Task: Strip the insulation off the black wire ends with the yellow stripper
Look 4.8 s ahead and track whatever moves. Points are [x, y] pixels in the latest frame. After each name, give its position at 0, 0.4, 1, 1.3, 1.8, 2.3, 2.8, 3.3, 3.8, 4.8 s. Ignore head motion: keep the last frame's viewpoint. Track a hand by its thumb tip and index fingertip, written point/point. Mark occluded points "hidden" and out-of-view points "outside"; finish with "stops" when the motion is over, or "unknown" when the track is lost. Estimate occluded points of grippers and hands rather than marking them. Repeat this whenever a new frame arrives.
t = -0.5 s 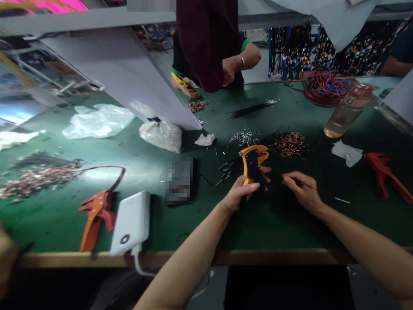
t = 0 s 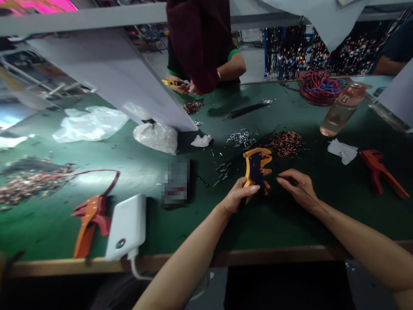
thin black wire with blue tip: [306, 193] [309, 193] [315, 190] [312, 199] [299, 199] [317, 181] [319, 184] [319, 187] [320, 186] [323, 184]
left hand: [258, 188]/[269, 176] [260, 192]/[271, 179] [260, 190]/[270, 179] [265, 196]/[272, 180] [263, 187]/[269, 175] [266, 192]/[272, 180] [266, 194]/[273, 183] stops
right hand: [278, 178]/[277, 179] [282, 174]/[280, 179] [285, 172]/[285, 177] [283, 174]/[281, 178] [278, 179]/[274, 178] [283, 176]/[279, 177] [280, 183]/[276, 183] stops

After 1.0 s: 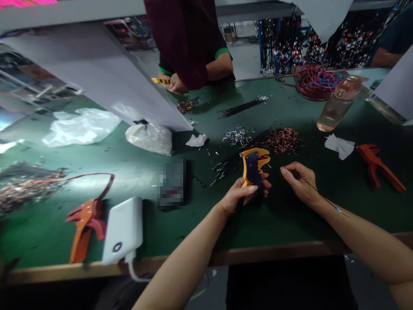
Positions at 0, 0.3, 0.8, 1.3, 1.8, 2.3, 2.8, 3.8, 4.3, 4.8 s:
thin black wire with blue tip: [312, 187] [309, 195] [296, 196] [314, 177] [315, 180] [315, 183] [316, 182] [319, 180] [318, 183] [316, 185]
left hand: [256, 188]/[267, 177] [261, 194]/[268, 178] [259, 185]/[266, 173] [262, 191]/[269, 177] [263, 192]/[270, 181] [262, 192]/[270, 184] [264, 191]/[266, 183] [264, 193]/[268, 182] [266, 195]/[267, 187] [266, 190]/[261, 190]
right hand: [282, 169]/[281, 174] [280, 171]/[278, 176] [275, 177]/[270, 176] [279, 174]/[275, 174] [276, 180]/[272, 180] stops

